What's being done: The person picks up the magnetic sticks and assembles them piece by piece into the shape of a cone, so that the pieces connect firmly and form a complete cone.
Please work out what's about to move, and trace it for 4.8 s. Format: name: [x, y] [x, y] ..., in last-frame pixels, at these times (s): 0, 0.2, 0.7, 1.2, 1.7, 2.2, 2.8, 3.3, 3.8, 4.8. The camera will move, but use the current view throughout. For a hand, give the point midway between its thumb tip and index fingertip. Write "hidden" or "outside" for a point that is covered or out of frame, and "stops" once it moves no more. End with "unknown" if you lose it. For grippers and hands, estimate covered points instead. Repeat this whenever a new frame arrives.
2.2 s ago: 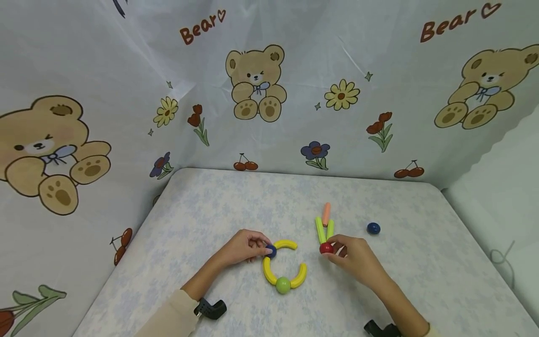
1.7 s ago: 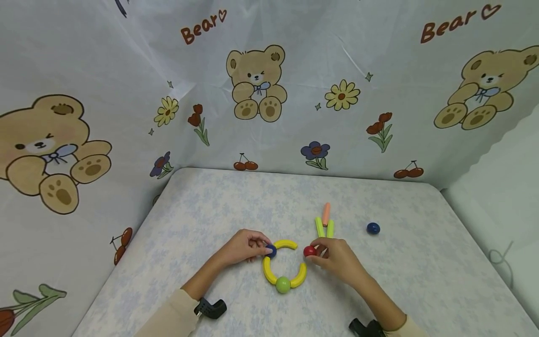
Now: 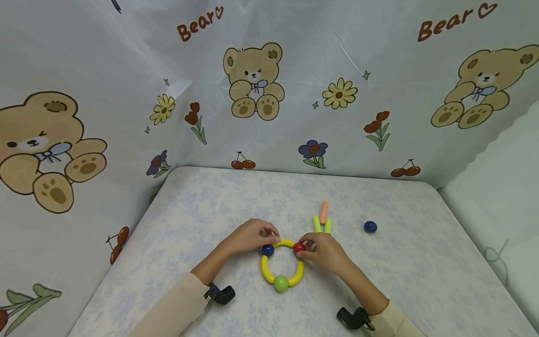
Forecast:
red magnetic ball: [299, 248] [298, 248] [298, 248] [298, 249] [296, 246] [295, 245] [289, 243] stops
right hand: [301, 251] [301, 252] [301, 251] [310, 258] [304, 273] [303, 271] [308, 262] [309, 265] [309, 261] [307, 255]

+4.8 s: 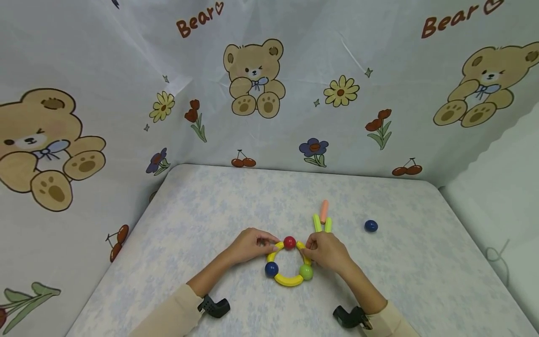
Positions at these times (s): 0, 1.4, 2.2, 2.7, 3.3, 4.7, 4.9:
lime green magnetic stick: [328, 226] [327, 232] [327, 231] [331, 232] [330, 224] [295, 225] [294, 225]
right hand: [308, 254] [333, 225] [333, 233] [335, 236] [334, 226] [298, 229] [297, 229]

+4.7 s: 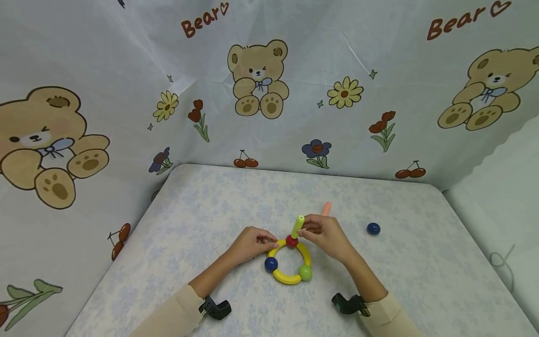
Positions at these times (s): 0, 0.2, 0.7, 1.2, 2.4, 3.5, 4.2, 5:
lime green magnetic stick: hidden hidden hidden hidden [319, 229] [324, 241] [325, 242] [312, 246]
right hand: [300, 231] [299, 231] [299, 231] [298, 231] [324, 231] [327, 244] [328, 245] [315, 251]

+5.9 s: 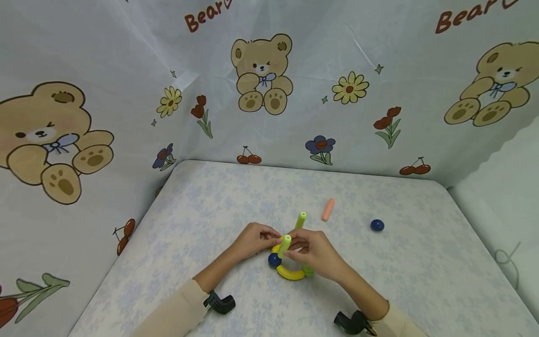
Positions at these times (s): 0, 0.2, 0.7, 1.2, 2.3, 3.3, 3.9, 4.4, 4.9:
pink magnetic stick: [328, 210] [328, 210] [328, 210] [328, 210] [328, 210] [328, 210] [330, 211] [328, 219] [323, 231]
right hand: [286, 249] [283, 251] [278, 252] [284, 250] [333, 222] [333, 212] [336, 214] [331, 222] [327, 233]

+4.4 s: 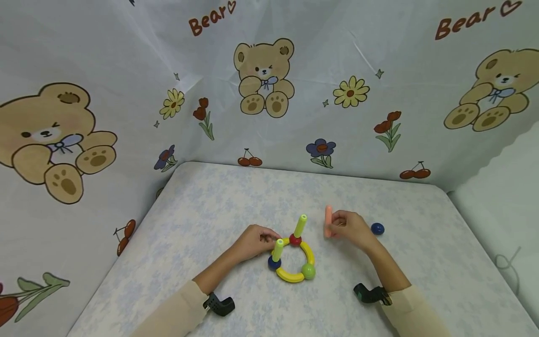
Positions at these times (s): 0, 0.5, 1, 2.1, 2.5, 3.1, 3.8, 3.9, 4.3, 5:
pink magnetic stick: [328, 222] [323, 234] [320, 239] [314, 258] stops
right hand: [332, 225] [327, 236] [324, 243] [317, 262] [316, 264] [314, 264] [352, 224] [360, 219] [384, 213] [377, 228]

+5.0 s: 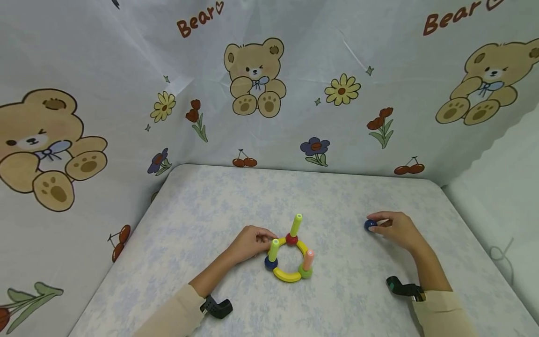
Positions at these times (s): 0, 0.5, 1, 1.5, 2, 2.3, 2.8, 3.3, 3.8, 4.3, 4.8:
lime green magnetic stick: [296, 225] [296, 225] [296, 225] [296, 225] [296, 225] [296, 225] [296, 225] [296, 226] [295, 228] [293, 232] [292, 236]
dark blue magnetic ball: [371, 225] [366, 224] [350, 216] [330, 215] [313, 212] [306, 210] [302, 212] [301, 212] [298, 215] [294, 221] [291, 226]
right hand: [373, 224] [369, 224] [353, 218] [333, 216] [318, 212] [311, 211] [308, 212] [306, 212] [305, 215] [299, 222] [297, 227]

